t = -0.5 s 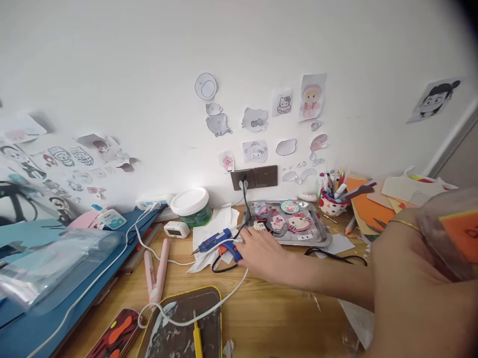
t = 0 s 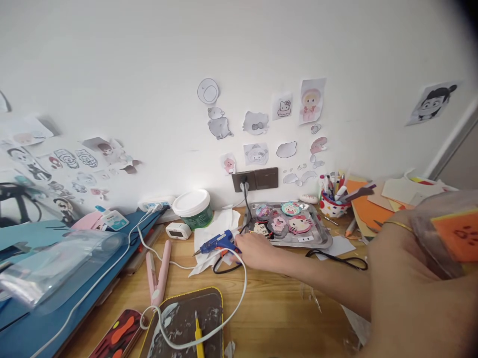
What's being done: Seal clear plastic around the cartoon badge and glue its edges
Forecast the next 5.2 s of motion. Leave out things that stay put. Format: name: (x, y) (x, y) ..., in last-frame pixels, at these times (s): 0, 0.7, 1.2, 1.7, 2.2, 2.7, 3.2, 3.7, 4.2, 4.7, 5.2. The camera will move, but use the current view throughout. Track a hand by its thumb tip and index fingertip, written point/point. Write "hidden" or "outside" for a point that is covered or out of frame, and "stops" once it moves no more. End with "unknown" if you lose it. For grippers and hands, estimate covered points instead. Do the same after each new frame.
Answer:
cartoon badge in clear plastic: hidden outside (402, 210) (335, 183) (335, 185) (319, 180) (358, 210) (373, 222) (364, 224) (359, 222) (357, 219)
blue hot glue gun: (222, 243) (260, 157) (366, 121) (410, 131) (428, 139) (456, 152) (428, 161) (408, 168) (391, 182) (386, 182) (376, 179)
right hand: (231, 250)/(234, 242) (275, 177)/(265, 178) (391, 145)/(376, 165) (399, 155)/(391, 167) (405, 162)/(391, 164) (443, 166)/(411, 186) (390, 182)/(392, 181) (391, 197)/(388, 193) (386, 208)/(385, 203) (384, 206)/(364, 190) (372, 198)/(364, 190)

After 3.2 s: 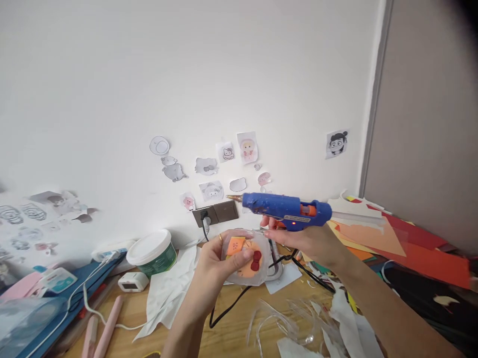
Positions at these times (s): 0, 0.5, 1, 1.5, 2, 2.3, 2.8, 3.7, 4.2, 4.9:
cartoon badge in clear plastic: (246, 256) (250, 267) (252, 267) (250, 266) (254, 261) (254, 259) (255, 262) (261, 265) (256, 256) (252, 243)
blue hot glue gun: (288, 211) (279, 215) (275, 225) (273, 225) (272, 221) (267, 222) (268, 221) (275, 220) (266, 217) (275, 208)
left hand: (253, 249)/(249, 238) (251, 249)/(253, 243) (256, 249)/(257, 242) (256, 249)/(256, 242) (261, 242)/(259, 236) (260, 241)/(259, 238) (262, 244)/(261, 241) (264, 247)/(265, 245) (260, 242)/(261, 243) (249, 235)/(242, 231)
right hand: (266, 229)/(268, 228) (266, 242)/(266, 238) (271, 250)/(269, 246) (267, 249)/(261, 233) (265, 239)/(266, 230) (265, 236)/(264, 230) (265, 237)/(264, 234) (268, 244)/(267, 238) (268, 233)/(265, 231) (263, 224)/(262, 222)

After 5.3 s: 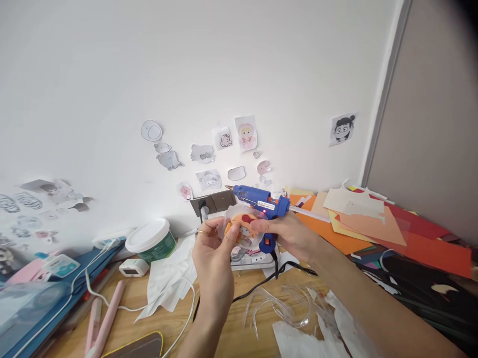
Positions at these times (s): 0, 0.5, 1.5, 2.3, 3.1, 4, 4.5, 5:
cartoon badge in clear plastic: (244, 228) (263, 229) (268, 241) (245, 219) (221, 206) (216, 211) (215, 211) (215, 216)
blue hot glue gun: (263, 202) (277, 195) (281, 201) (286, 188) (303, 198) (298, 208) (288, 199) (273, 202)
left hand: (236, 223)/(227, 221) (241, 225)/(242, 216) (241, 240)/(246, 244) (248, 229)/(242, 229) (212, 221)/(213, 210) (213, 222)/(214, 214) (213, 218)/(215, 211) (218, 218)/(217, 209)
right hand: (249, 222)/(250, 217) (268, 217)/(267, 201) (269, 230)/(266, 219) (282, 202)/(268, 199) (297, 207)/(284, 228) (279, 221)/(292, 237) (284, 216)/(286, 231) (265, 233)/(265, 222)

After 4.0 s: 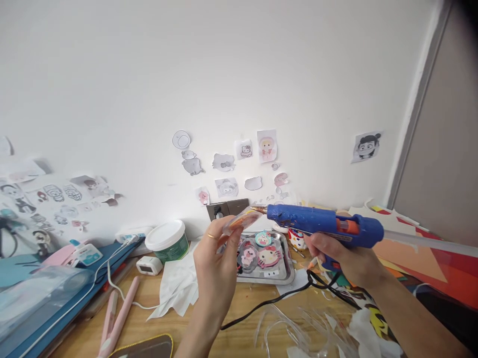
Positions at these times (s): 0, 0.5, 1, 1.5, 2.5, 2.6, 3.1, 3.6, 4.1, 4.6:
cartoon badge in clear plastic: (242, 220) (240, 219) (239, 224) (228, 237) outside outside outside outside outside outside
blue hot glue gun: (327, 226) (318, 216) (298, 216) (256, 327) outside stops
left hand: (238, 230)/(240, 222) (239, 226)/(240, 220) (242, 227)/(240, 218) (221, 237)/(222, 228) outside outside outside outside outside outside
right hand: (306, 236)/(317, 255) (314, 233)/(311, 247) (288, 247)/(286, 236) (268, 354)/(265, 307) outside outside outside outside outside outside

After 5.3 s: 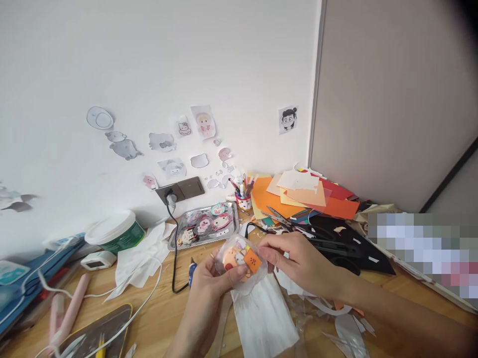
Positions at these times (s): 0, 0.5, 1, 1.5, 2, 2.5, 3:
cartoon badge in clear plastic: (241, 261) (244, 269) (243, 252) (242, 262) (254, 281) (252, 274) (245, 257)
left hand: (251, 262)/(243, 254) (253, 271)/(246, 255) (244, 263)/(238, 248) (228, 252)/(230, 255) (242, 261)/(245, 267) (238, 257)/(240, 264) (236, 252)/(239, 249)
right hand: (261, 248)/(263, 264) (267, 235)/(263, 270) (256, 256)/(256, 262) (255, 253)/(250, 255) (255, 255)/(257, 265) (259, 238)/(254, 249) (255, 257)/(258, 263)

